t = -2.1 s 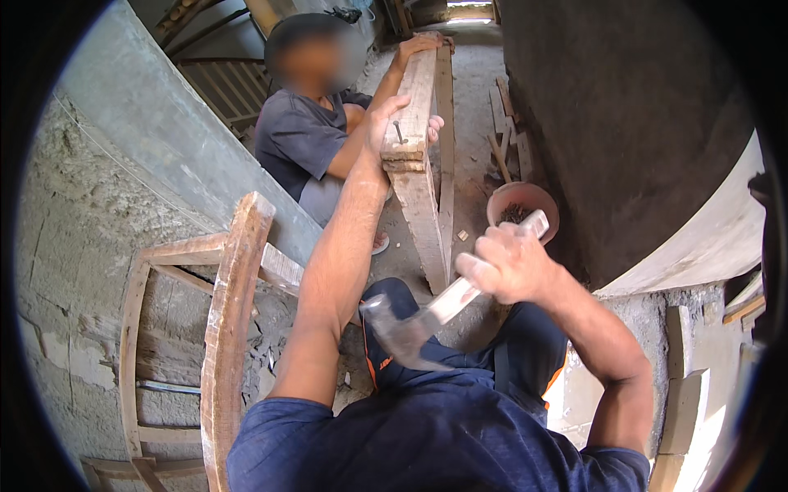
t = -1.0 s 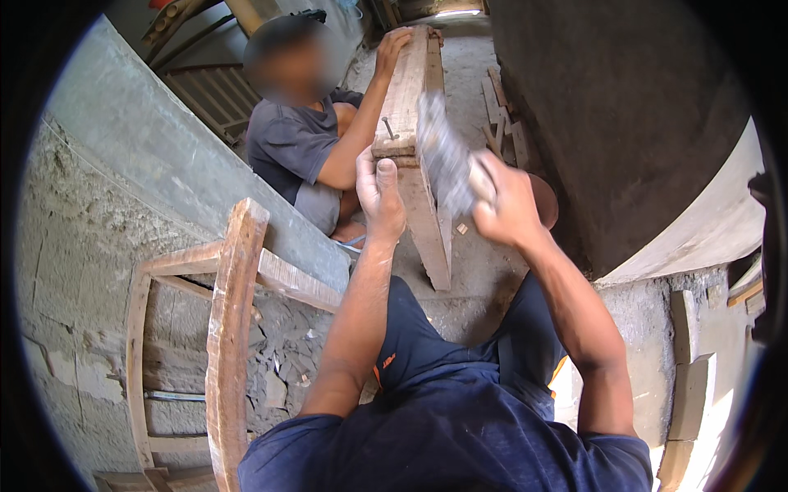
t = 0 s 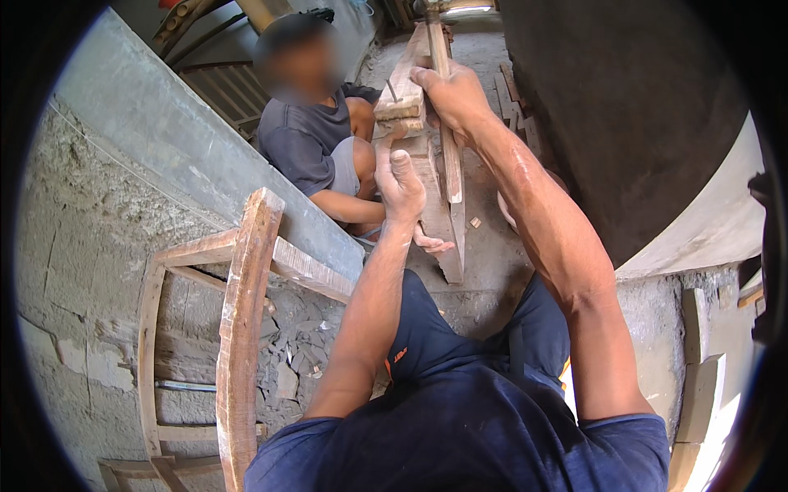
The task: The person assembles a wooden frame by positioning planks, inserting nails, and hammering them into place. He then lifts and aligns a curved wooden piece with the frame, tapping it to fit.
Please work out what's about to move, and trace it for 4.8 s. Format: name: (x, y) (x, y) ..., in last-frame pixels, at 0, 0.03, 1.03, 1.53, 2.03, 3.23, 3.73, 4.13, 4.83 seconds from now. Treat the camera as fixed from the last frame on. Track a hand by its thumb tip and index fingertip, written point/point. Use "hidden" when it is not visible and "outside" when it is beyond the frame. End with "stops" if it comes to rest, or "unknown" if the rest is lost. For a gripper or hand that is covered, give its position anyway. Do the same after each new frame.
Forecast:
claw hammer with wooden handle: (443, 86) (444, 85) (447, 93) (448, 95) (450, 94) (454, 88) (523, 320) (483, 182) (496, 187)
triangular wooden frame: (419, 148) (420, 146) (423, 153) (425, 154) (424, 151) (426, 147) (436, 147) stops
left hand: (400, 154)/(403, 131) (399, 154)/(403, 132) (397, 150)/(407, 133) (403, 151)/(414, 140) (409, 151)/(416, 142) (397, 98)/(440, 108) (410, 105)/(449, 105) (411, 101)/(449, 109) (404, 95)/(457, 101)
right hand: (416, 79)/(414, 78) (416, 79)/(414, 78) (418, 92)/(420, 86) (419, 96)/(419, 89) (419, 96)/(418, 90) (432, 93)/(444, 81) (505, 290)/(488, 265) (496, 210)/(494, 177) (507, 208)/(512, 182)

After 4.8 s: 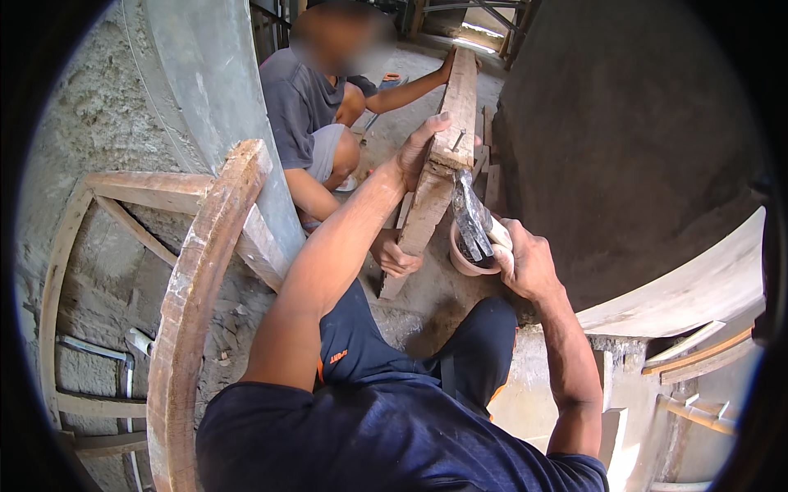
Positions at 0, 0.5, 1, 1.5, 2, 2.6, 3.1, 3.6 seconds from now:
claw hammer with wooden handle: (485, 228) (474, 226) (467, 245) (469, 239) (464, 224) (463, 263) (633, 174) (682, 109)
triangular wooden frame: (442, 167) (438, 165) (438, 169) (430, 169) (428, 164) (426, 166) (432, 165) (442, 167)
left hand: (444, 111)/(479, 138) (437, 82)/(472, 112) (448, 113)/(470, 124) (442, 113)/(462, 118) (436, 109)/(456, 115) (433, 105)/(454, 116) (436, 107)/(459, 120) (449, 110)/(466, 121)
right hand: (490, 249)/(500, 227) (476, 252)/(490, 229) (465, 278)/(484, 246) (468, 266)/(486, 239) (464, 250)/(483, 232) (457, 282)/(470, 256) (615, 203)/(612, 172) (677, 120)/(659, 104)

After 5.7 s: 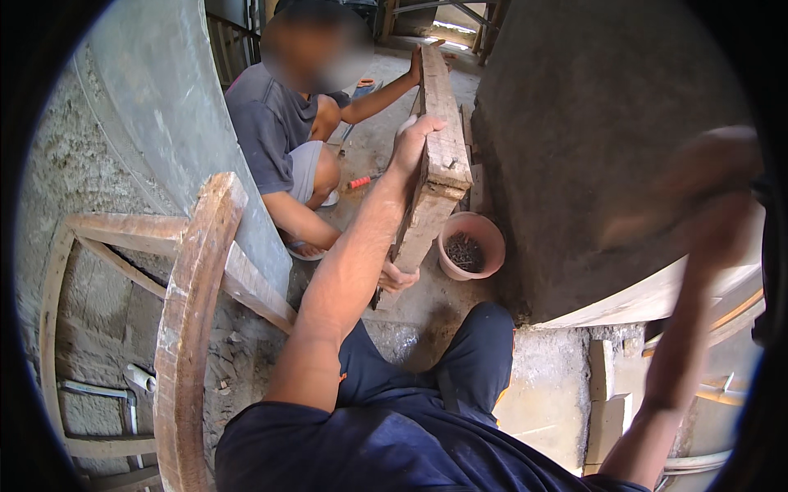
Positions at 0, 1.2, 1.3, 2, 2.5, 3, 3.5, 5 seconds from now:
claw hammer with wooden handle: (677, 184) hidden hidden (522, 166) (522, 242) (578, 195) (501, 272) (479, 215)
triangular wooden frame: (440, 181) (439, 177) (441, 177) (439, 179) (429, 174) (435, 184) (417, 181) (430, 160)
left hand: (430, 120)/(448, 126) (431, 113)/(450, 121) (432, 113)/(450, 121) (436, 112)/(450, 116) (435, 183)/(427, 160) (426, 184)/(408, 153) (442, 205)/(411, 172) (443, 200)/(420, 176)
right hand: (638, 154)/(635, 152) (660, 108)/(641, 95) (630, 134)/(620, 121) (551, 218)/(567, 217) (515, 265)/(516, 257) (539, 198)/(512, 186) (497, 284)/(500, 255) (484, 226)/(498, 222)

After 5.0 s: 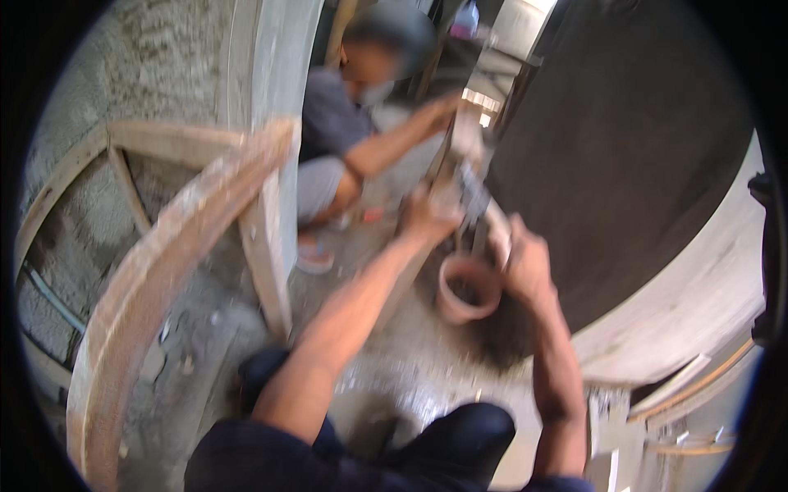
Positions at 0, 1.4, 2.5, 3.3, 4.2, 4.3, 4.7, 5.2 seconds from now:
claw hammer with wooden handle: (489, 219) (420, 297) (443, 325) (443, 325) (438, 327) (438, 328) (425, 306) (436, 282)
triangular wooden frame: (451, 178) (454, 211) (423, 208) (420, 206) (441, 205) (439, 204) (439, 210) (423, 215)
left hand: (456, 214)/(440, 192) (451, 167)/(443, 153) (434, 224)/(406, 196) (426, 222)/(402, 194) (439, 180)/(436, 140) (442, 179)/(439, 141) (451, 174)/(441, 134) (448, 170)/(433, 128)
right hand: (492, 232)/(503, 234) (412, 308)/(418, 310) (444, 248)/(443, 248) (431, 276)/(430, 277) (450, 349)/(454, 344) (450, 350)/(453, 346) (421, 319)/(426, 320) (431, 262)/(424, 273)

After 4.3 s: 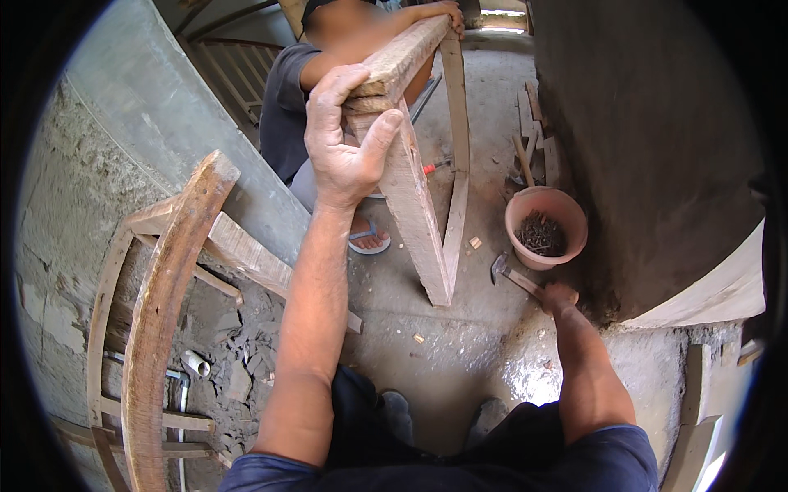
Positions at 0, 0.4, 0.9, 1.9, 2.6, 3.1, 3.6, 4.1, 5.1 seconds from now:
claw hammer with wooden handle: (522, 282) (497, 262) (495, 235) (491, 251) (470, 252) (501, 275) (487, 280) (492, 277) (495, 288)
triangular wooden frame: (412, 153) (421, 156) (415, 166) (414, 180) (415, 158) (412, 142) (412, 144) (406, 141) (419, 176)
left hand: (400, 118)/(364, 73) (404, 106)/(367, 61) (398, 102)/(364, 60) (397, 101)/(360, 61) (402, 109)/(365, 67) (412, 108)/(368, 63) (413, 111)/(366, 64) (400, 127)/(347, 69) (196, 221)/(188, 199)
right hand: (544, 302)/(548, 295) (501, 274)/(510, 273) (490, 208)/(487, 223) (483, 229)/(486, 237) (463, 245)/(472, 250) (500, 279)/(505, 274) (488, 282)/(491, 276) (493, 282)/(495, 275) (496, 291)/(503, 282)

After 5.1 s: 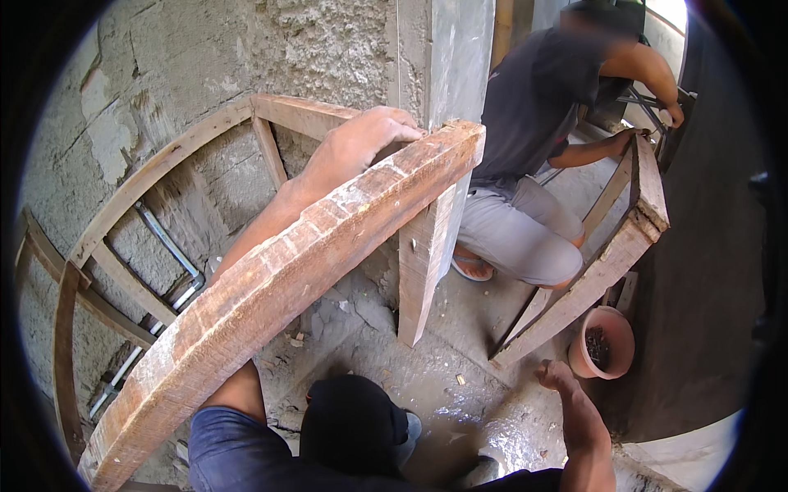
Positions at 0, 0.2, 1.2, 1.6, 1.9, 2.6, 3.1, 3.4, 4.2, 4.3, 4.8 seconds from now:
claw hammer with wooden handle: (543, 371) (540, 371) (537, 372) (531, 365) (542, 372) (561, 383) (547, 378) hidden hidden hidden hidden
left hand: (410, 166)/(415, 138) (409, 165)/(414, 138) (348, 131)/(345, 99) (368, 157)/(358, 118) (352, 153)/(346, 125) (302, 157)/(299, 147) (292, 158)/(292, 147) (305, 164)/(303, 149) (444, 163)/(434, 136) (451, 166)/(439, 138) (383, 164)/(376, 149)
right hand: (535, 373)/(543, 368) (533, 373)/(541, 367) (531, 375)/(536, 375) (529, 373)/(529, 373) (545, 383)/(543, 378) (556, 385)/(560, 388) (544, 386)/(546, 385) (556, 386)/(557, 383) (548, 366)/(553, 369) (544, 362)/(549, 365) (546, 374)/(550, 372)

